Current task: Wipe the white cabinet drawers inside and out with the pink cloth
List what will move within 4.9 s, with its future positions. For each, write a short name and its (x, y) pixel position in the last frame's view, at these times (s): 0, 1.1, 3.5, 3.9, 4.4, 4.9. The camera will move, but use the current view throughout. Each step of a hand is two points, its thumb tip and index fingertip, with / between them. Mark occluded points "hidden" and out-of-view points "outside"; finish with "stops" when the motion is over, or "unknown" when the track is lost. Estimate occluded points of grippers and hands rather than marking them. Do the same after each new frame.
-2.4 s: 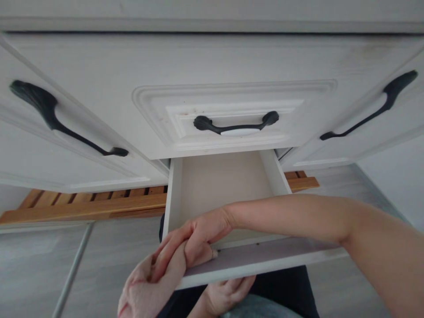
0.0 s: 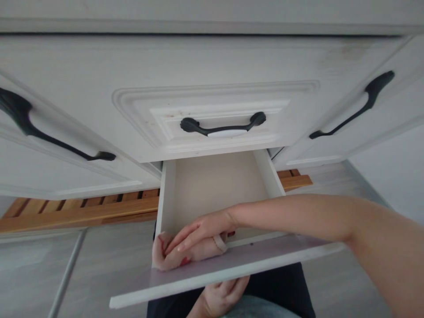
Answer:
pink cloth with red pattern: (189, 253) (344, 231) hidden (337, 243) (296, 240) (273, 217)
white drawer with black handle: (232, 252) (223, 244) outside hidden hidden hidden
left hand: (238, 277)/(247, 276) (237, 273)/(246, 273) (240, 266)/(249, 255) (232, 252)/(244, 238) (224, 208)/(233, 189) (219, 193)/(229, 175)
right hand: (177, 260)/(165, 258) (326, 232)/(322, 231) unknown

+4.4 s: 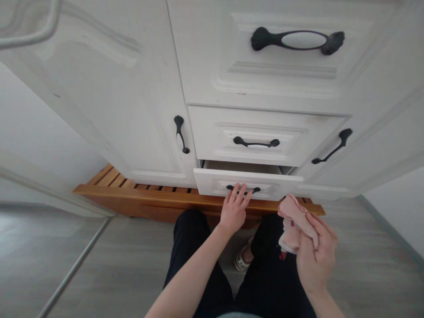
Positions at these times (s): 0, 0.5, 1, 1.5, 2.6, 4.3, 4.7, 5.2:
pink cloth with red pattern: (295, 223) (280, 207) (238, 171) (220, 178) (280, 187) (237, 195) (211, 187) (283, 193)
left hand: (242, 207)/(251, 191) (239, 195)/(249, 181) (234, 205)/(238, 189) (224, 254)/(230, 243) (231, 255)/(230, 248) (232, 258)/(229, 252) stops
right hand: (304, 229)/(306, 215) (289, 213)/(291, 200) (241, 179)/(237, 165) (205, 182)/(195, 175) (281, 191)/(273, 184) (240, 201)/(233, 198) (206, 191)/(202, 190) (277, 197)/(272, 196)

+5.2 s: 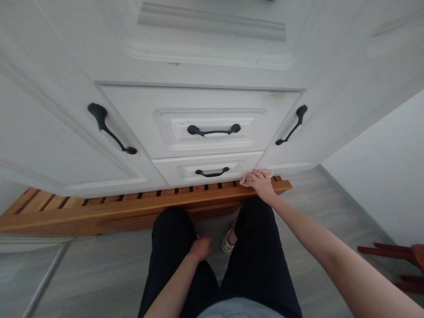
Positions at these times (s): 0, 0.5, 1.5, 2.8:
pink cloth with red pattern: (255, 178) (248, 197) (211, 178) (239, 221)
left hand: (214, 250)/(212, 245) (206, 236)/(214, 226) (208, 247)/(207, 243) (215, 165)/(218, 143)
right hand: (250, 182)/(245, 182) (252, 198)/(253, 190) (217, 180)/(209, 179) (249, 213)/(235, 213)

